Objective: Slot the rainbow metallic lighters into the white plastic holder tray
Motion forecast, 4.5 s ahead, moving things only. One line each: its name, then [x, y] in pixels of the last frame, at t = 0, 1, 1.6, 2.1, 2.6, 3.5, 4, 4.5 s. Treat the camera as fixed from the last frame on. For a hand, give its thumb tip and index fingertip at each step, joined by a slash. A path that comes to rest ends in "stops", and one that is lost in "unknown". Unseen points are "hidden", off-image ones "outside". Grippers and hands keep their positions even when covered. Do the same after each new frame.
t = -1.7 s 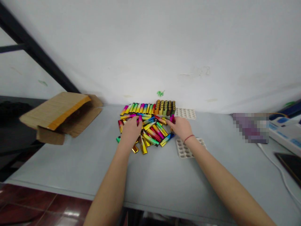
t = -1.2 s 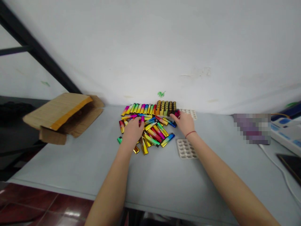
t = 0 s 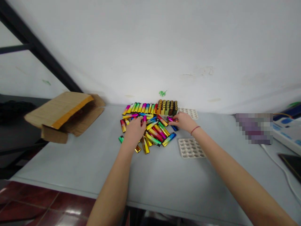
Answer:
white plastic holder tray: [193, 148] [193, 148] [193, 148] [193, 148] [211, 130] [210, 114] stops
left hand: [144, 121]/[143, 118] [145, 122]/[144, 119] [145, 122]/[144, 120] [149, 119]/[150, 116] [190, 152]/[191, 152] [192, 160]/[189, 142] stops
right hand: [168, 123]/[173, 122] [173, 122]/[174, 125] [171, 121]/[171, 122] [182, 126]/[183, 123] [210, 136]/[207, 129] [195, 151]/[191, 138] stops

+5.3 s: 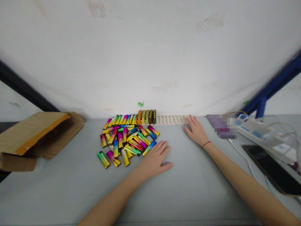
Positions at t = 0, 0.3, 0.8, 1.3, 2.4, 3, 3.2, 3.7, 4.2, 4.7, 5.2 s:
white plastic holder tray: [185, 120] [191, 124] [183, 147] [180, 148] [181, 151] stops
blue and gold metallic lighter: [150, 148] [150, 148] [153, 144] [156, 143] [149, 147] [149, 147] [150, 145] [173, 134] [190, 137] stops
left hand: [172, 166]/[171, 148] [171, 165]/[171, 152] [153, 145]/[150, 142] [155, 145]/[156, 142] [149, 139]/[150, 151] [148, 140]/[150, 151] [148, 137]/[153, 146] [171, 133]/[172, 130] [189, 139]/[191, 137] [190, 140]/[189, 137] [183, 139]/[182, 131]
right hand: [186, 127]/[186, 119] [189, 131]/[191, 125] [183, 156]/[183, 154] [172, 148]/[173, 141] [181, 144]/[181, 139] [181, 144]/[180, 140] [183, 151]/[181, 137] [190, 163]/[184, 142] [189, 160]/[183, 140] [188, 160]/[183, 139] [189, 160]/[183, 137]

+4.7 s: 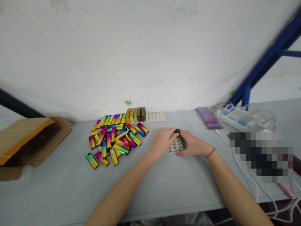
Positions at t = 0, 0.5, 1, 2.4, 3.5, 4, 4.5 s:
magenta and gold metallic lighter: [143, 128] [143, 128] [145, 126] [136, 135] [135, 136] [129, 132] [125, 131]
left hand: [178, 134]/[178, 132] [171, 134]/[171, 126] [151, 134]/[149, 134] [143, 135]/[140, 134] [143, 137]/[144, 131] [136, 132]/[136, 126] [131, 130]/[131, 123]
right hand: [178, 154]/[173, 134] [178, 154]/[172, 133] [177, 154]/[173, 133] [153, 125]/[153, 128] [144, 134]/[138, 133] [142, 124]/[139, 120] [148, 127]/[144, 127]

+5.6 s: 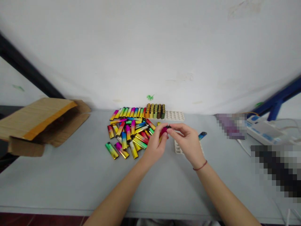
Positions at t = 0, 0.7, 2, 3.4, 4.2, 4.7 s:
magenta and gold metallic lighter: [163, 131] [165, 131] [156, 139] [157, 139] [158, 138] [166, 134]
left hand: [166, 133]/[167, 124] [168, 135]/[167, 130] [157, 130]/[159, 142] [156, 129]/[159, 141] [156, 129]/[161, 140] [170, 137]/[168, 134]
right hand: [167, 130]/[168, 127] [170, 131]/[171, 126] [203, 133]/[201, 133] stops

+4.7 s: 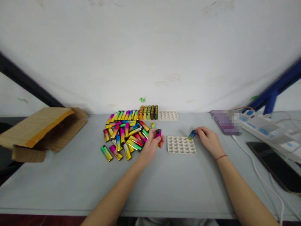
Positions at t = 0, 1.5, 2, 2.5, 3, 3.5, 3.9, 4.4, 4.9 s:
white plastic holder tray: [182, 145] [180, 145] [178, 144] [178, 142] [178, 141] [178, 140] [177, 139] [175, 138] [174, 137]
magenta and gold metallic lighter: [158, 135] [195, 136] [188, 132] stops
blue and gold metallic lighter: [153, 127] [153, 127] [153, 130] [158, 128] [162, 127] [157, 135] [154, 137] [152, 136] [154, 135]
left hand: [161, 137]/[159, 135] [191, 139]/[189, 137] [149, 128]/[153, 128] [155, 128]/[160, 128] [167, 129]/[166, 127] [153, 125]/[160, 135] [152, 130]/[156, 139] [151, 129]/[154, 138] [151, 126]/[157, 133]
right hand: [198, 131]/[194, 132] [190, 155]/[189, 139] [190, 155]/[188, 138] [189, 153]/[189, 137] [188, 151]/[189, 138] [189, 150]/[189, 138] [188, 149]/[189, 139] [185, 148]/[184, 137] [182, 147]/[182, 131]

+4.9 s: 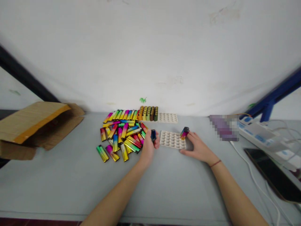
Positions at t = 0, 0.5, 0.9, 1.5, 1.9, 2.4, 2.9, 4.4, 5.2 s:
blue and gold metallic lighter: [153, 136] [171, 136] [181, 138] [181, 137] [184, 138] stops
green and gold metallic lighter: [142, 135] [142, 135] [142, 135] [142, 135] [142, 135] [147, 138] [148, 137] [147, 135] [150, 133]
left hand: [151, 127]/[156, 135] [172, 137]/[174, 134] [180, 138]/[182, 134] [182, 138]/[185, 134] [184, 139]/[186, 136] [147, 131]/[140, 134] [149, 137]/[143, 137] [145, 129]/[148, 136] [147, 126]/[151, 132]

